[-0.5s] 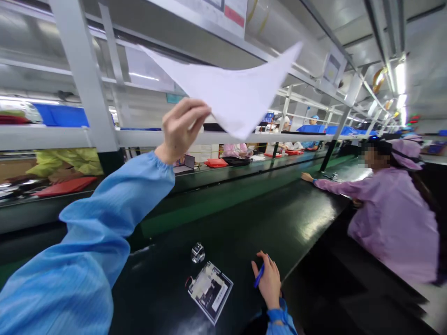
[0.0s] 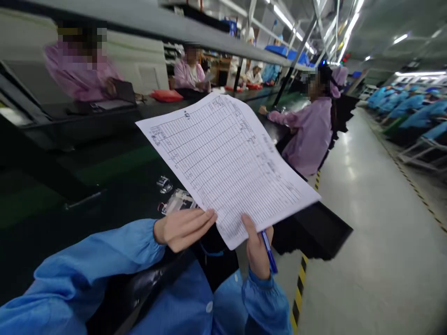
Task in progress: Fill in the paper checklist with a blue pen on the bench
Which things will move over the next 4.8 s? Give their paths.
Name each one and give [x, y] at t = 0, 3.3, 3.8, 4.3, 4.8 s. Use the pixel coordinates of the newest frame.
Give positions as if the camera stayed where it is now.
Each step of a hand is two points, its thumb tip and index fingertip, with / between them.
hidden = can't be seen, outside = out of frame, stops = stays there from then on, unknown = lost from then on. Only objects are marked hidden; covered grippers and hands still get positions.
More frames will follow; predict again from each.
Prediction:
white paper checklist: [227, 163] [203, 169] stops
dark blue pen: [269, 251] [186, 180] stops
translucent light blue pen: hidden outside [219, 202] [238, 212] [224, 180]
left hand: [195, 222]/[216, 220] outside [221, 201]/[220, 205] [209, 198]/[209, 186] [207, 204]/[206, 189]
right hand: [248, 220]/[252, 209] [233, 133]/[226, 142] [222, 206]/[214, 201] [226, 195]/[226, 199] [210, 176]/[215, 182]

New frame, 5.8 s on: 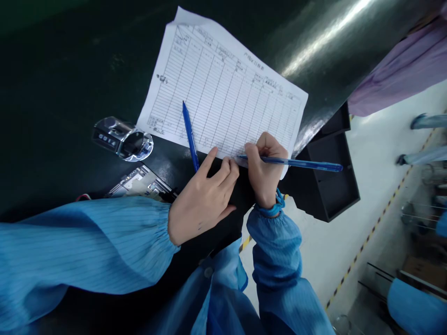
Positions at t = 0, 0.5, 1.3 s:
translucent light blue pen: [291, 162] [292, 162] [301, 163]
left hand: [236, 201]/[237, 167] [236, 201]/[236, 167] [214, 185]/[221, 156]

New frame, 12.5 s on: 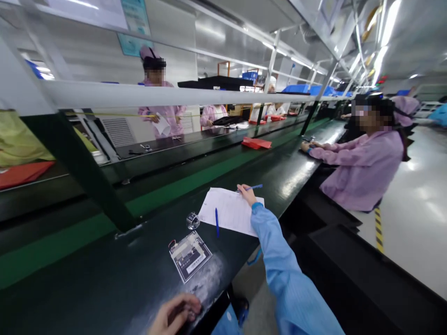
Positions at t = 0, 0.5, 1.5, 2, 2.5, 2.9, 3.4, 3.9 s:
white paper checklist: [231, 210] [235, 214] [234, 226] stops
dark blue pen: [217, 222] [217, 222] [223, 249] [228, 268] [221, 288] [217, 284] [220, 292] [210, 297]
translucent light blue pen: [251, 187] [277, 233] [262, 275] [266, 282] [233, 286] [231, 286] [229, 283] [221, 280]
right hand: [238, 185]/[240, 191] [267, 225]/[274, 226] [253, 258]/[257, 262] [262, 266]/[265, 267] [233, 277]/[228, 267] [232, 278]/[225, 260] [232, 284]/[228, 250] [227, 282]/[214, 254]

